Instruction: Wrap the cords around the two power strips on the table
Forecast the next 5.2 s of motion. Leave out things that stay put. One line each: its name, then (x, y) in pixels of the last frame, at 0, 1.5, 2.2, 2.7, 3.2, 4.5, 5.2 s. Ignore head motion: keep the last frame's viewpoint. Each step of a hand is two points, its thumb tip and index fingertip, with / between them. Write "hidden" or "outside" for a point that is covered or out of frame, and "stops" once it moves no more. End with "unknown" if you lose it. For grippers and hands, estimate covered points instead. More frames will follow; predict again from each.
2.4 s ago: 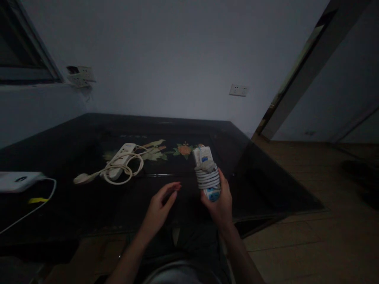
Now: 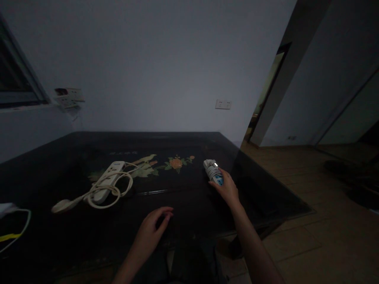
white power strip with cream cord: (108, 181) (108, 181) (109, 179) (144, 182) (166, 190) stops
left hand: (170, 216)/(173, 210) (101, 172)/(108, 167) (115, 176)/(114, 172) (151, 184)/(149, 166) (167, 179)/(165, 172) (146, 220)/(148, 210) (161, 194)/(160, 191)
right hand: (212, 181)/(219, 169) (216, 177)/(216, 172) (179, 196)/(173, 194) (180, 190)/(175, 190) (185, 183)/(183, 181) (197, 204)/(195, 196) (190, 219)/(188, 208)

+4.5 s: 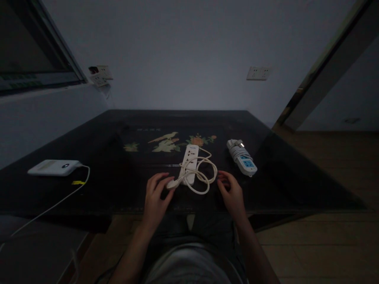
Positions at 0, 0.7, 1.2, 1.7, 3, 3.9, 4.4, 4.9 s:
left hand: (172, 187)/(174, 178) (186, 166)/(184, 164) (198, 176)/(195, 168) (190, 176)/(193, 166) (166, 172)/(170, 172) (182, 177)/(187, 167) (186, 170)/(182, 161) (198, 157)/(195, 155)
right hand: (219, 181)/(218, 174) (211, 192)/(210, 183) (206, 188)/(204, 182) (200, 183)/(193, 175) (202, 186)/(196, 180) (200, 176)/(197, 169) (221, 178)/(211, 173) (215, 178)/(212, 177)

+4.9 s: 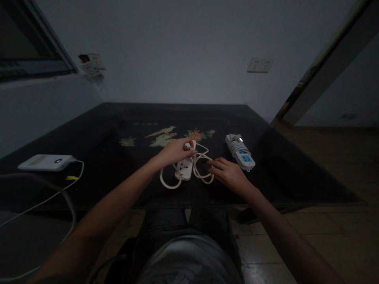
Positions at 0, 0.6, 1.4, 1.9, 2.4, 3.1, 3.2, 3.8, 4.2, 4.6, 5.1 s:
left hand: (196, 152)/(193, 149) (205, 165)/(202, 163) (194, 176)/(205, 160) (199, 176)/(200, 180) (201, 180)/(200, 183) (199, 180)/(198, 187) (199, 175)/(198, 183) (194, 178)/(194, 187) (190, 181)/(187, 196) (182, 180)/(176, 182) (191, 179)/(187, 178)
right hand: (212, 173)/(209, 172) (208, 168)/(206, 167) (209, 166)/(207, 166) (210, 164)/(206, 163) (211, 162)/(207, 160) (214, 172)/(213, 155) (218, 174)/(217, 156) (220, 172)/(216, 167) (210, 171)/(208, 167) (209, 174)/(208, 168) (206, 176)/(205, 169)

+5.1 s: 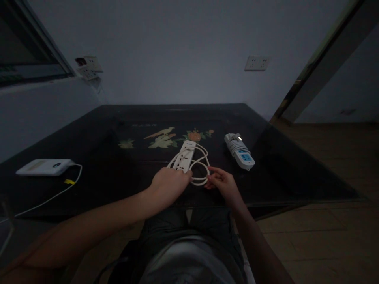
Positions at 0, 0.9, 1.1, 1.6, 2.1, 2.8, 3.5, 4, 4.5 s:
left hand: (190, 179)/(187, 179) (179, 189)/(185, 174) (176, 196)/(182, 183) (177, 192)/(185, 183) (195, 181)/(201, 173) (195, 191)/(202, 171) (196, 192)/(202, 187) (195, 183)/(202, 177) (176, 168)/(179, 157)
right hand: (206, 176)/(205, 169) (206, 180)/(204, 175) (206, 180)/(204, 175) (205, 181)/(203, 176) (205, 181)/(202, 175) (207, 181)/(202, 175) (233, 176)/(227, 167) (225, 177)/(225, 170) (342, 190)/(284, 177)

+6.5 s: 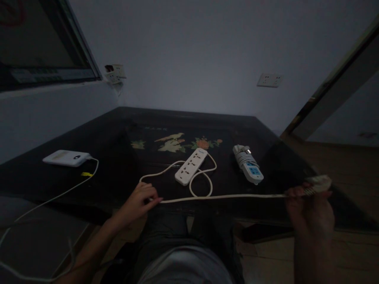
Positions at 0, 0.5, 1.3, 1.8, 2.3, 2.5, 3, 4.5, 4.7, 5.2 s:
left hand: (161, 198)/(156, 203) (197, 189)/(200, 175) (154, 147)/(156, 146) (125, 145)/(123, 145) (138, 159)/(137, 153) (134, 154)/(129, 145) (220, 100)/(215, 90) (126, 117)/(123, 117) (130, 151)/(126, 153) (135, 165)/(130, 167)
right hand: (328, 185)/(306, 186) (238, 186)/(237, 182) (198, 201)/(195, 196) (179, 175)/(174, 173) (190, 148)/(188, 151) (190, 144)/(188, 148) (181, 141)/(178, 143) (183, 135)/(184, 131) (175, 141)/(177, 140) (173, 146)/(173, 144)

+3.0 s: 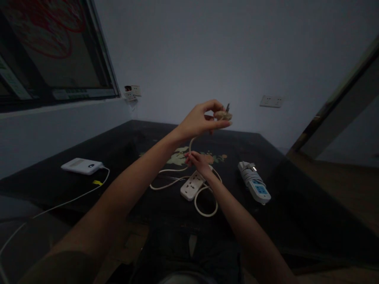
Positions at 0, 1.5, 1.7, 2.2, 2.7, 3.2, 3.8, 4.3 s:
white power strip with cream cord: (194, 183) (195, 182) (196, 182) (197, 182) (196, 182) (196, 181) (195, 182) (202, 153)
left hand: (227, 124)/(222, 116) (141, 132)/(138, 132) (140, 163)/(136, 164) (143, 177)/(138, 178) (144, 177)/(142, 174) (153, 177)/(156, 175) (179, 185)/(186, 179) (180, 186)/(185, 184)
right hand: (188, 155)/(185, 157) (190, 149)/(191, 146) (182, 155)/(183, 154) (180, 160)/(180, 158) (219, 169)/(215, 168) (229, 198)/(225, 197) (202, 178)/(192, 176) (214, 155)/(202, 143)

